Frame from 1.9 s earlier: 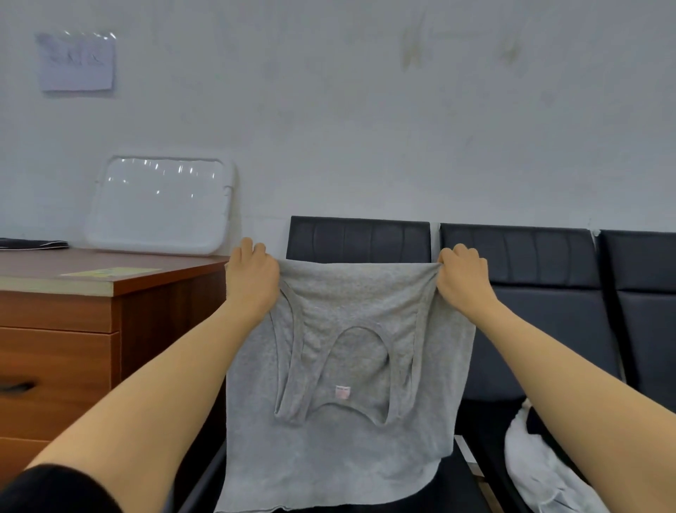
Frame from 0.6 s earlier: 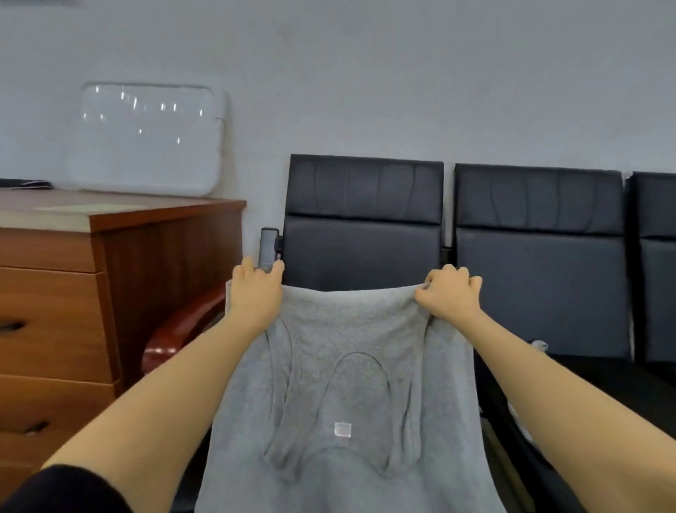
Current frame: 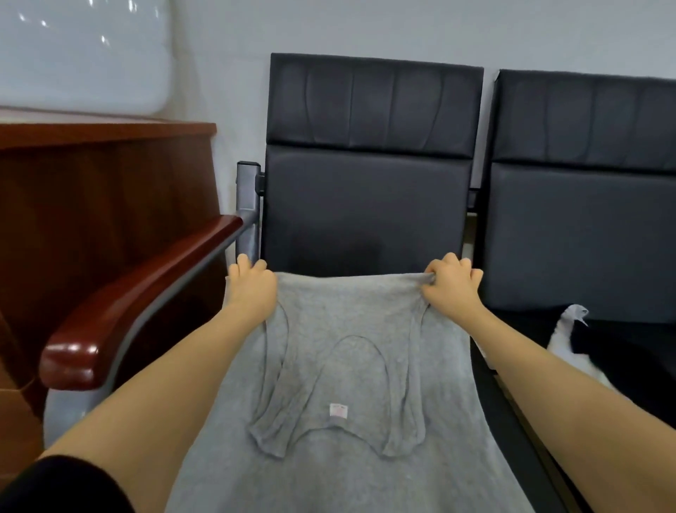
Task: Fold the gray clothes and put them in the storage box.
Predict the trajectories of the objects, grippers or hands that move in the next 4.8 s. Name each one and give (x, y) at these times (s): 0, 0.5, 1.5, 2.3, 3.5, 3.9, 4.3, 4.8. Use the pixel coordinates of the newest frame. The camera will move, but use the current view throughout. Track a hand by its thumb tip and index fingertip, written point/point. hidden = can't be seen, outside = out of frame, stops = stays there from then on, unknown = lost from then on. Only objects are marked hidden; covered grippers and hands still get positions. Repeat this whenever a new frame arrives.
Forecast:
gray tank top: (343, 386) (350, 391) (328, 439) (322, 429) (450, 449) (459, 442) (424, 432) (391, 427)
left hand: (262, 280)/(265, 277) (237, 288)/(265, 268) (278, 428)/(271, 390) (227, 391)/(215, 379) (405, 364)/(420, 369) (442, 384)/(444, 377) (388, 395)/(378, 363) (342, 387)/(330, 367)
right hand: (431, 278)/(426, 274) (440, 290)/(430, 287) (359, 409)/(358, 384) (346, 395)/(350, 365) (484, 375)/(469, 361) (483, 385)/(466, 387) (438, 395)/(435, 406) (429, 388)/(425, 376)

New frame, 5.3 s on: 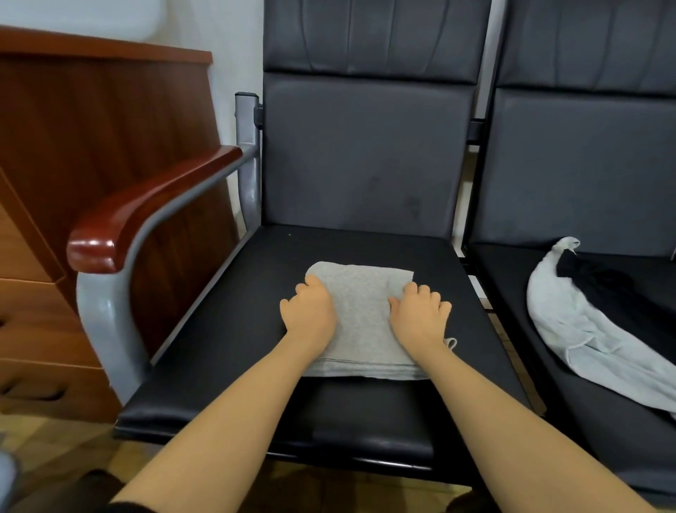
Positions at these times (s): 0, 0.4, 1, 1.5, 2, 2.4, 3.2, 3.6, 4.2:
gray tank top: (364, 320) (305, 314) outside outside outside outside outside outside hidden
left hand: (317, 295)/(308, 290) (258, 314)/(240, 286) outside outside outside outside outside outside (489, 260)/(499, 265)
right hand: (396, 295)/(410, 295) (348, 266)/(353, 246) outside outside outside outside outside (75, 296)/(66, 305) (545, 277)/(534, 277)

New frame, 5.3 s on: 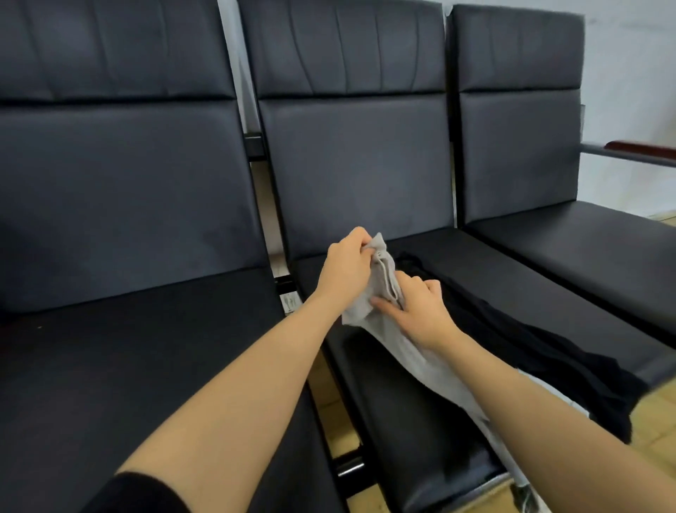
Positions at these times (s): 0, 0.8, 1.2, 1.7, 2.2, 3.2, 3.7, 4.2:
gray tank top: (420, 360) (263, 400) (77, 443) (185, 419) (160, 409) (50, 448) (54, 459) (84, 438)
left hand: (368, 244)/(368, 253) (151, 212)/(178, 202) outside/(22, 261) (127, 425)/(128, 426) (49, 424)/(68, 402) outside outside outside/(8, 397)
right hand: (371, 295)/(384, 292) (265, 237)/(259, 236) (101, 290)/(89, 291) (145, 382)/(150, 382) (91, 410)/(108, 367) (13, 405)/(26, 418) (53, 427)/(40, 413) (50, 416)/(73, 426)

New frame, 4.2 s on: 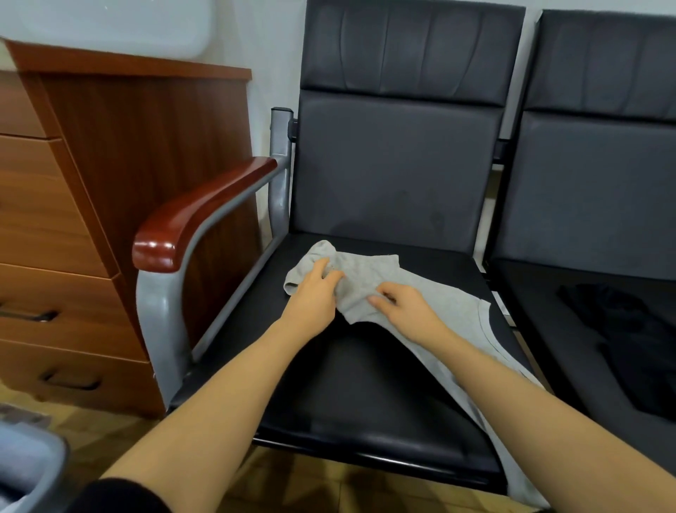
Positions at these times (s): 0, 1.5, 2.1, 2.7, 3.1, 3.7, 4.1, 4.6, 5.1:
gray tank top: (428, 315) (420, 332) (452, 342) (413, 335) (424, 305) (398, 205) (414, 220) (412, 236) (402, 241)
left hand: (330, 294)/(341, 277) (367, 275)/(374, 265) (425, 308)/(423, 309) (376, 294)/(375, 296) (334, 214)/(344, 208) (289, 29)/outside (286, 17)/outside (255, 75)/(273, 28) (292, 85)/(274, 92)
right hand: (369, 298)/(379, 309) (411, 289)/(409, 301) (476, 306)/(464, 302) (447, 300)/(439, 294) (469, 227)/(455, 219) (594, 16)/outside (598, 25)/outside (620, 63)/(584, 61) (576, 96)/(563, 102)

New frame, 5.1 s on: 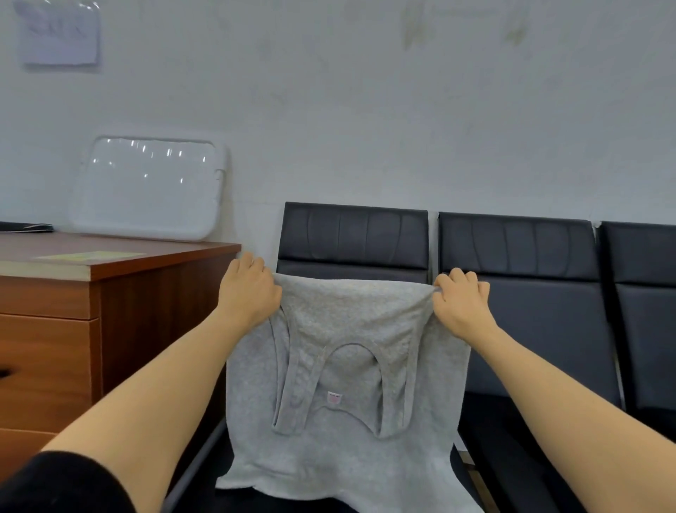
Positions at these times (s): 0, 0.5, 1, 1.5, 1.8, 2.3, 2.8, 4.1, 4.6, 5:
gray tank top: (349, 386) (355, 384) (365, 378) (346, 448) (347, 468) (345, 428) (349, 452) (340, 468) (334, 469) (362, 473)
left hand: (270, 282)/(258, 286) (265, 264)/(267, 264) (277, 234)/(269, 233) (278, 348)/(277, 346) (279, 369)/(281, 368) (278, 347)/(286, 334) (268, 390)/(278, 386) (252, 448)/(237, 441) (256, 434)/(266, 416) (331, 409)/(340, 397)
right hand: (442, 286)/(439, 287) (452, 261)/(451, 266) (468, 224)/(466, 237) (411, 343)/(408, 342) (408, 366)/(401, 365) (404, 347)/(397, 346) (417, 397)/(404, 399) (354, 446)/(353, 434) (325, 453)/(331, 432) (400, 449)/(399, 438)

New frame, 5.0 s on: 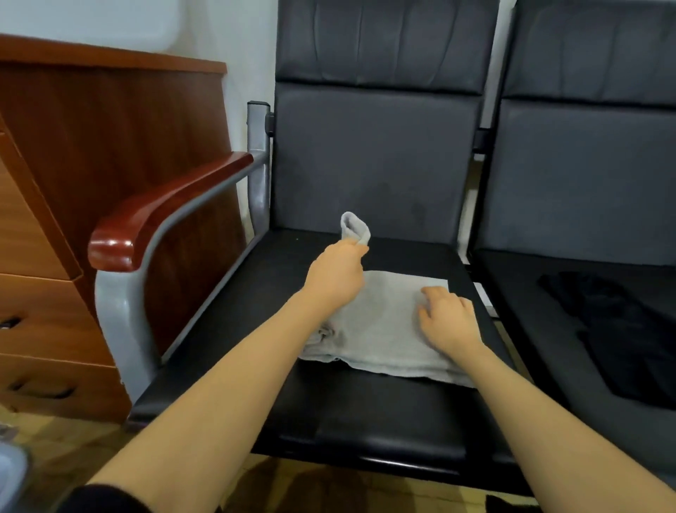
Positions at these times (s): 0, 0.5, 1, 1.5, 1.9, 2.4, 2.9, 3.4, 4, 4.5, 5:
gray tank top: (380, 323) (419, 326) (376, 308) (356, 299) (357, 298) (352, 300) (352, 301) (334, 319) (150, 290) outside outside
left hand: (347, 260)/(358, 247) (425, 293)/(431, 289) (362, 291)/(353, 272) (358, 300)/(349, 293) (358, 309)/(346, 300) (313, 278)/(313, 281) (317, 278)/(301, 271) (293, 300)/(298, 278) (78, 274)/(74, 259) outside outside
right hand: (425, 302)/(424, 292) (468, 299)/(455, 296) (409, 296)/(400, 309) (389, 317)/(376, 305) (413, 313)/(398, 304) (376, 263)/(393, 271) (382, 284)/(401, 292) (377, 296)/(374, 272) (187, 232)/(191, 221) outside outside

